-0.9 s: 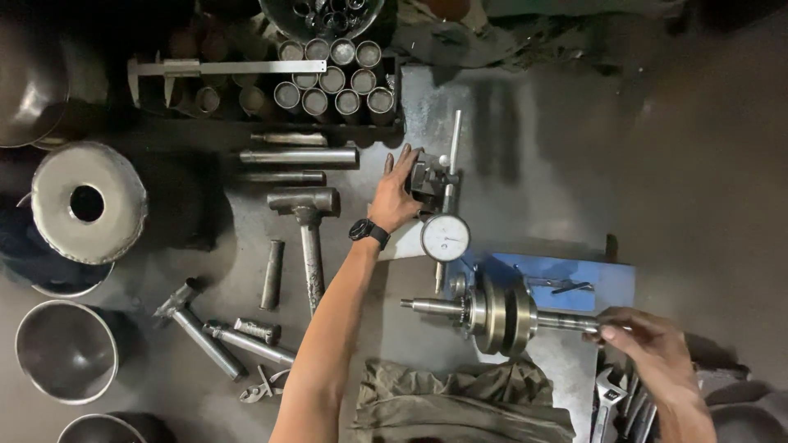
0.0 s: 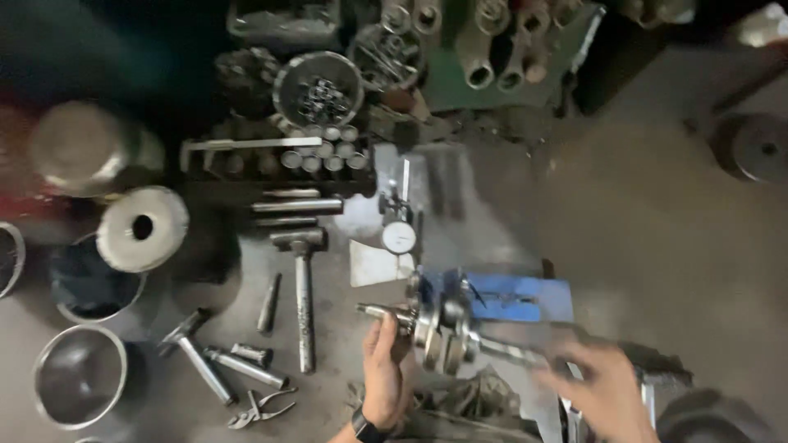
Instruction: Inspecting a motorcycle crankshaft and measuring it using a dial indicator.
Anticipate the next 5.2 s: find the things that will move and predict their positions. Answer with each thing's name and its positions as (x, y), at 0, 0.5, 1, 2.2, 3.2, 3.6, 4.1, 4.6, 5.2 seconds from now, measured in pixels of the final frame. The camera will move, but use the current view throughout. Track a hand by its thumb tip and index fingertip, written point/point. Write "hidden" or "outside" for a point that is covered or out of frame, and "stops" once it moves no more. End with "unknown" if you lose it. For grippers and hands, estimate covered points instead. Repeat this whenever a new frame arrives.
steel motorcycle crankshaft: (441, 335) (472, 346) (482, 291) (121, 265) (107, 219) stops
dial indicator on magnetic base: (399, 230) (399, 230) (399, 230) (399, 230) (394, 236) (411, 206) (422, 186) (421, 169) (421, 169)
white plastic sheet: (377, 263) (377, 263) (377, 263) (377, 263) (377, 263) (377, 263) (377, 263) (388, 260) (396, 334)
left hand: (388, 309)/(408, 311) (419, 298)/(447, 321) (372, 312)/(381, 284) (71, 255)/(67, 245) (389, 234)/(377, 203) (393, 203)/(391, 176) (404, 202)/(386, 181) (389, 255)/(382, 227) (402, 340)/(363, 296)

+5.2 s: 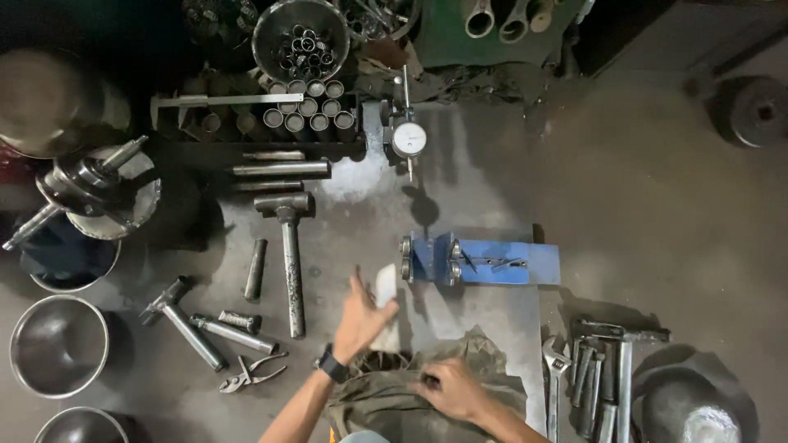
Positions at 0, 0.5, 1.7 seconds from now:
white plastic sheet: (387, 302) (426, 302) (359, 142)
blue truing stand with rollers: (475, 261) (475, 261) (451, 206)
left hand: (395, 305)/(352, 263) (431, 300)/(396, 273) (384, 205)/(372, 177)
right hand: (409, 387)/(425, 381) (437, 329)/(442, 341) (472, 225)/(461, 174)

